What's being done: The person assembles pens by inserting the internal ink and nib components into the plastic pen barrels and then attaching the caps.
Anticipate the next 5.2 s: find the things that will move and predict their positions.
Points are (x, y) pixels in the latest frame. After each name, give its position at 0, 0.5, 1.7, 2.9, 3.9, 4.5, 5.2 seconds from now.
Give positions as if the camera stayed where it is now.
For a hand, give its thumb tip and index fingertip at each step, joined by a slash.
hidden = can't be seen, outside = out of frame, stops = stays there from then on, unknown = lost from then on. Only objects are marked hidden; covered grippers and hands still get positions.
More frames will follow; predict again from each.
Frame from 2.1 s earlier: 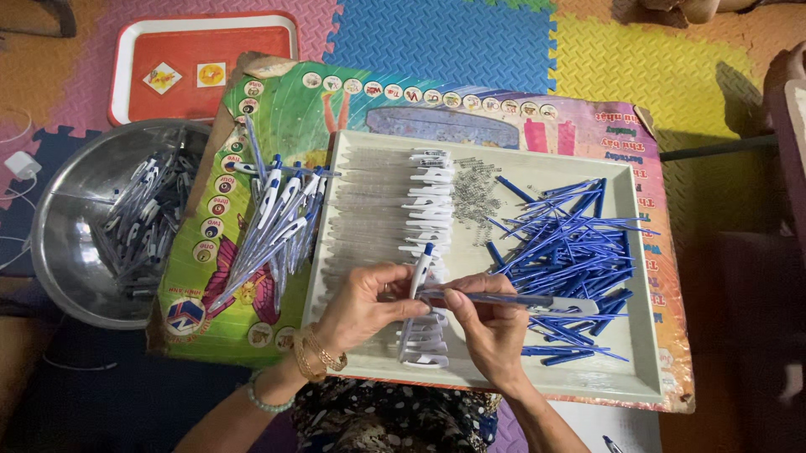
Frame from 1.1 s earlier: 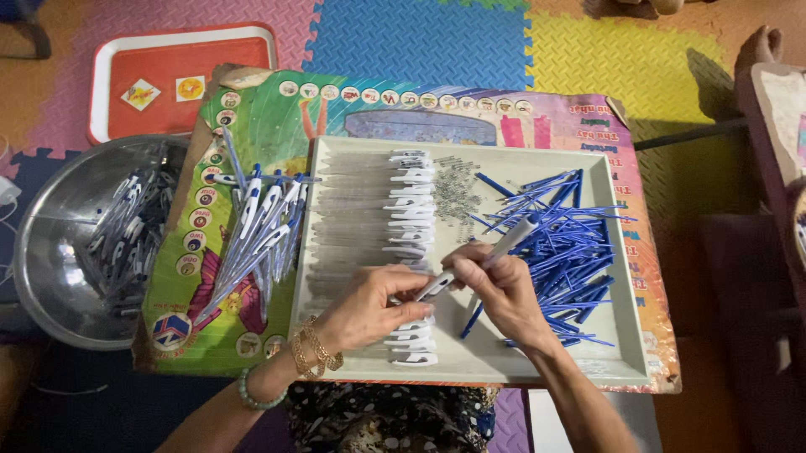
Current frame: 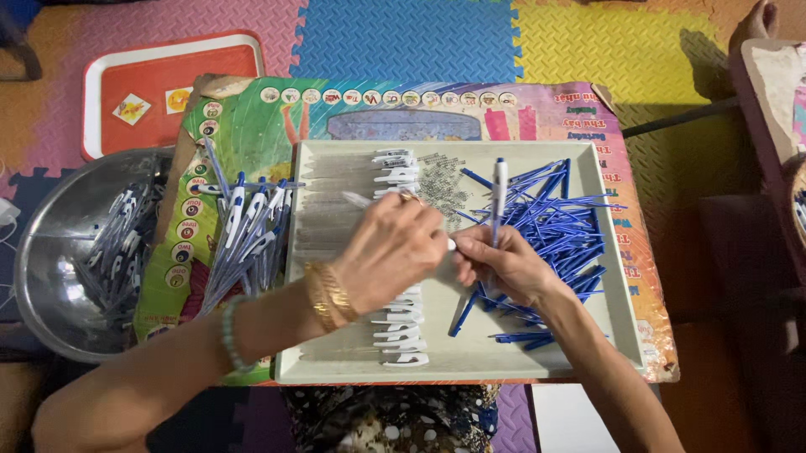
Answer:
blue and white pen: (497, 211) (523, 209) (518, 206) (530, 200) (530, 188) (505, 181) (522, 196)
clear pen with white clip: (397, 220) (341, 264) (348, 305) (438, 158) (351, 296) (349, 307) (340, 306)
left hand: (428, 238)/(429, 242) (359, 267)/(338, 236) (326, 314)/(319, 292) (427, 182)/(430, 164) (339, 284)/(349, 278) (318, 300)/(325, 295) (250, 269)/(248, 258)
right hand: (463, 240)/(453, 251) (494, 236)/(486, 231) (498, 216)/(495, 212) (521, 209)/(525, 217) (513, 205)/(508, 208) (502, 190)/(496, 172) (504, 200)/(494, 194)

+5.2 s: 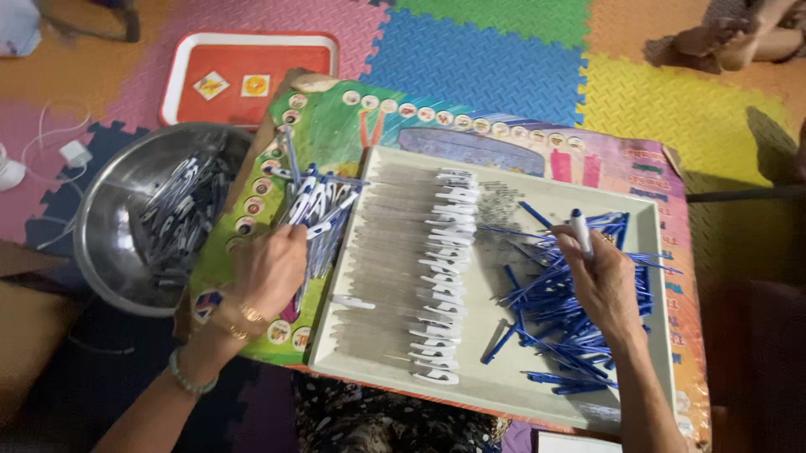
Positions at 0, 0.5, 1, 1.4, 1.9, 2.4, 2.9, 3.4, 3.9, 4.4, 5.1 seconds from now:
blue and white pen: (583, 239) (616, 297) (568, 290) (567, 288) (562, 292) (573, 298) (541, 339) (593, 253) (699, 240) (608, 238) (604, 215)
clear pen with white clip: (292, 224) (406, 249) (449, 277) (453, 278) (459, 280) (465, 278) (459, 281) (463, 302) (451, 330) (457, 318) (441, 239)
blue ink refill with plunger: hidden hidden hidden hidden hidden hidden hidden (519, 261) (535, 272) (538, 269) hidden
left hand: (300, 254)/(301, 244) (408, 251)/(425, 229) (448, 257)/(466, 241) (464, 281)/(477, 254) (475, 290)/(480, 259) (482, 292)/(482, 260) (479, 289)/(478, 263) (484, 312)/(498, 277) (469, 335)/(497, 283) (469, 328)/(498, 281) (448, 234)/(448, 239)
right hand: (564, 239)/(553, 231) (571, 270)/(537, 288) (497, 272)/(505, 269) (490, 268)/(498, 266) (482, 273)/(491, 268) (486, 271)/(493, 270) (479, 288)/(479, 286) (531, 254)/(512, 253) (661, 242)/(644, 252) (584, 262)/(564, 245) (582, 249)/(582, 250)

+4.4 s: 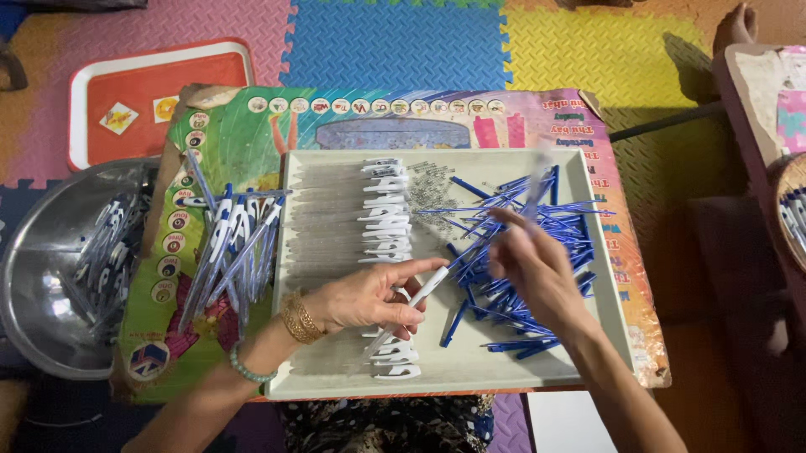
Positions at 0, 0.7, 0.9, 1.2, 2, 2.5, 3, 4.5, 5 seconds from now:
blue and white pen: (534, 199) (527, 176) (518, 186) (518, 188) (539, 188) (546, 199) (635, 216) (634, 246) (529, 262)
clear pen with white clip: (405, 312) (381, 234) (376, 243) (368, 260) (341, 312) (339, 363) stops
clear pen with white clip: hidden hidden hidden hidden hidden hidden hidden (213, 255) (308, 269)
left hand: (420, 319)/(443, 263) (390, 226)/(391, 230) (409, 220)/(408, 226) (410, 212)/(416, 212) (343, 322)/(318, 306) (363, 305)/(347, 266) (434, 243)/(432, 232) (236, 250)/(195, 268) (314, 270)/(332, 251)
right hand: (516, 228)/(497, 214) (514, 215)/(515, 215) (519, 215)/(516, 225) (514, 220)/(517, 224) (517, 221)/(512, 223) (519, 234)/(515, 237) (598, 249)/(588, 260) (584, 254)/(563, 269) (462, 282)/(466, 269)

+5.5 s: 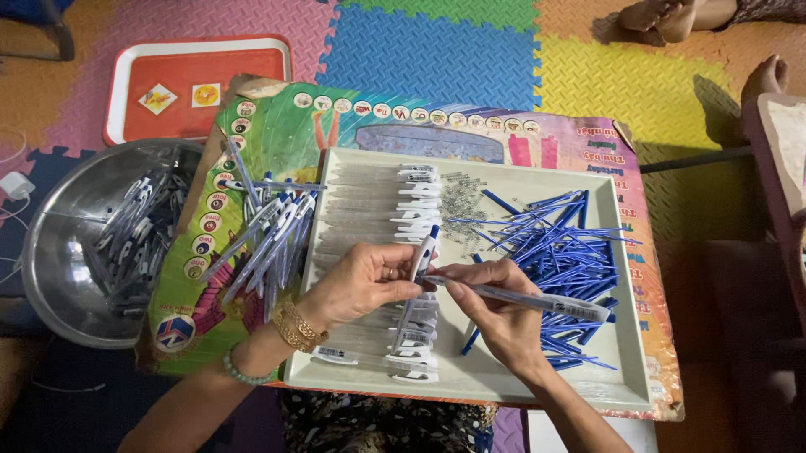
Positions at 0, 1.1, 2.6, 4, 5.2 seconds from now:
blue and white pen: (516, 297) (492, 338) (573, 241) (587, 184) (521, 166)
clear pen with white clip: (414, 287) (421, 281) (420, 331) (424, 247) (357, 312)
left hand: (423, 294)/(437, 259) (437, 279)/(443, 248) (442, 333)/(465, 270) (442, 258)/(440, 247) (281, 259)/(277, 237)
right hand: (442, 285)/(458, 283) (440, 296)/(445, 299) (536, 259)/(536, 249) (557, 198)/(544, 213) (505, 187)/(504, 208)

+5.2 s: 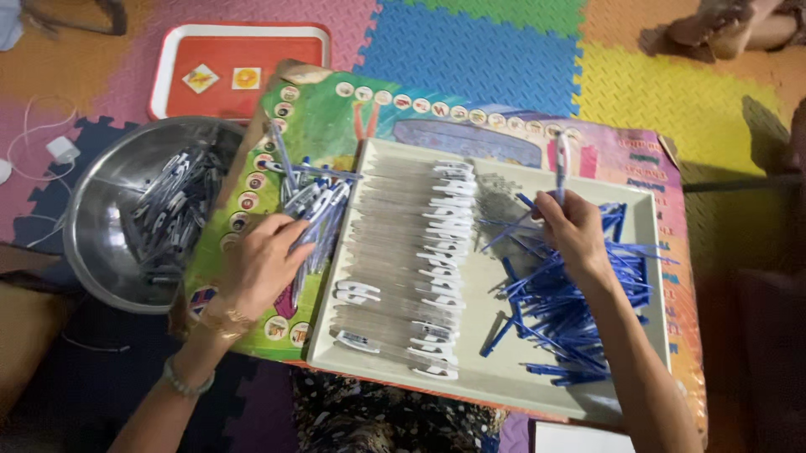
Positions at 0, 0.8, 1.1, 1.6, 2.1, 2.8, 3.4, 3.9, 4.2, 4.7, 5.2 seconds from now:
blue and white pen: (560, 174) (709, 288) (695, 297) (548, 250) (546, 259) (547, 264) (528, 334) (573, 189) (728, 236) (564, 214) (675, 202)
clear pen with white clip: hidden (275, 202) (342, 212) (428, 266) (435, 265) (444, 263) (446, 269) (455, 323) (437, 334) (443, 320) (418, 265)
left hand: (310, 245)/(308, 223) (285, 209)/(280, 200) (345, 215)/(361, 199) (430, 260)/(450, 236) (443, 265)/(459, 237) (452, 269)/(466, 236) (460, 274)/(475, 244) (467, 328)/(497, 269) (452, 335)/(488, 276) (464, 320)/(497, 268) (450, 267)/(460, 251)
right hand: (541, 194)/(538, 215) (678, 306)/(687, 297) (650, 277)/(624, 276) (469, 247)/(478, 243) (467, 251)/(477, 248) (467, 252)/(477, 247) (475, 271)/(473, 275) (544, 221)/(525, 236) (674, 233)/(660, 252) (536, 239)/(524, 239) (634, 214)/(621, 228)

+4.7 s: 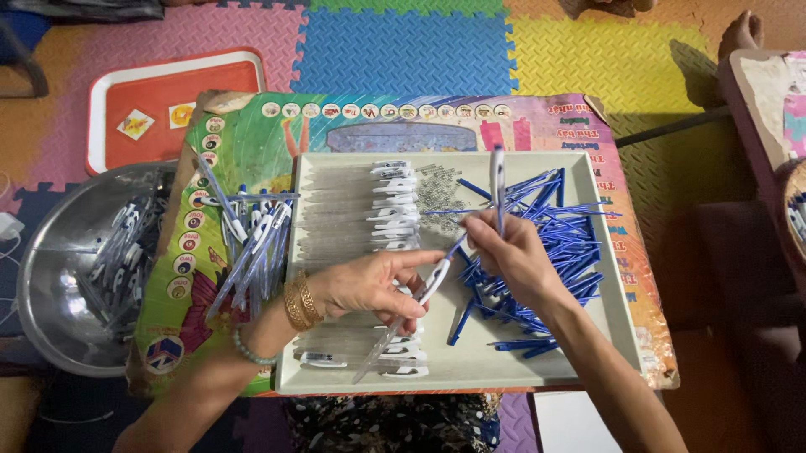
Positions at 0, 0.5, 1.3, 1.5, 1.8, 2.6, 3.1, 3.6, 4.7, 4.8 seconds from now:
blue and white pen: (499, 191) (604, 158) (587, 185) (573, 198) (537, 224) (411, 328) (505, 268) (506, 280) (456, 352) (448, 356)
clear pen with white clip: (403, 318) (371, 270) (356, 304) (351, 333) (350, 325) (346, 320) (348, 329) hidden hidden hidden
clear pen with white clip: hidden hidden hidden hidden hidden hidden (241, 262) (324, 269) (395, 281) (397, 279)
left hand: (420, 315)/(447, 256) (400, 265)/(411, 247) (351, 308)/(339, 288) (339, 321)/(327, 299) (285, 305)/(276, 288) (333, 334)/(336, 311) (256, 265)/(247, 248) (326, 282)/(336, 252) (410, 283)/(412, 264) (412, 283)/(415, 267)
right hand: (476, 221)/(468, 223) (570, 177)/(561, 193) (567, 201)/(554, 198) (550, 208)/(539, 203) (515, 238)/(503, 229) (416, 333)/(401, 315) (488, 287)/(464, 299) (446, 285)/(441, 289) (413, 298)/(417, 293) (417, 308)/(417, 303)

